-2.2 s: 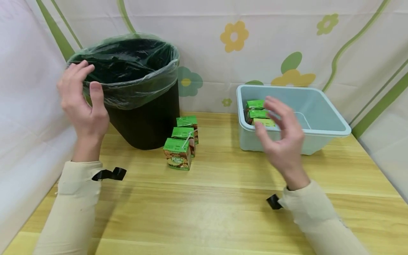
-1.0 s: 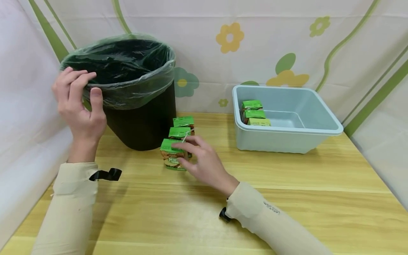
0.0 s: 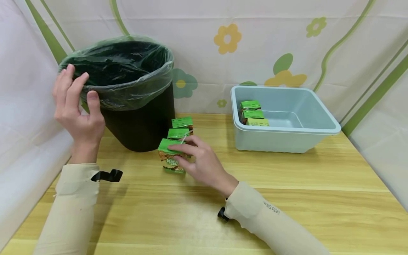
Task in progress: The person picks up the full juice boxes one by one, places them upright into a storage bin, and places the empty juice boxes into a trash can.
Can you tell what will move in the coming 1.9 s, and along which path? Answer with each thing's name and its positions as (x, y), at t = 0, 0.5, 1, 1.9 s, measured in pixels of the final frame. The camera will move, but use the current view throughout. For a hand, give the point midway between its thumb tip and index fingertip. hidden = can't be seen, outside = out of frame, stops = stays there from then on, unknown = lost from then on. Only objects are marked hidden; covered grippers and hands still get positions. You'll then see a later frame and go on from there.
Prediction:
green pineapple juice box: (171, 156) (174, 138) (177, 114) (165, 79)
right hand: (170, 154) (174, 135) (183, 106) (182, 66)

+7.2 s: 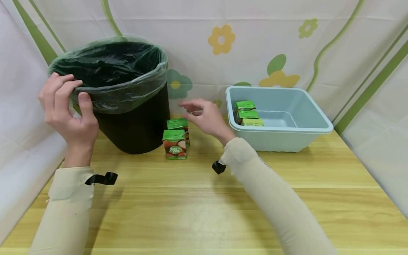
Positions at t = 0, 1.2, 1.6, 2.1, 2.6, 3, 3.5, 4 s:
green pineapple juice box: (179, 128) (180, 127) (181, 121) (180, 115) (178, 104) (178, 96) (177, 83) (173, 71)
right hand: (180, 109) (180, 122) (183, 114) (182, 104) (183, 92) (186, 82) (189, 67) (191, 52)

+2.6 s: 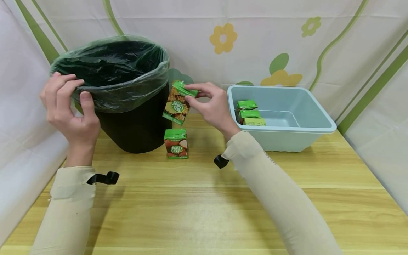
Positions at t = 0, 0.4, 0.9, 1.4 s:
green pineapple juice box: (179, 103) (179, 96) (179, 82) (174, 70)
right hand: (184, 91) (187, 81) (190, 67) (192, 51)

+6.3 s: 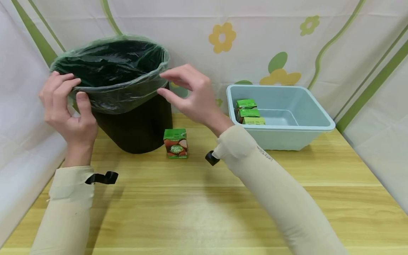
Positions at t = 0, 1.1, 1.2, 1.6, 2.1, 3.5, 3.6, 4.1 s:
green and red apple juice box: (175, 143) (175, 143) (175, 143) (176, 143) (178, 141) (172, 106) (171, 103) (166, 84)
right hand: (158, 84) (168, 133) (168, 135) (168, 139) (174, 136) (179, 92) (179, 87) (182, 66)

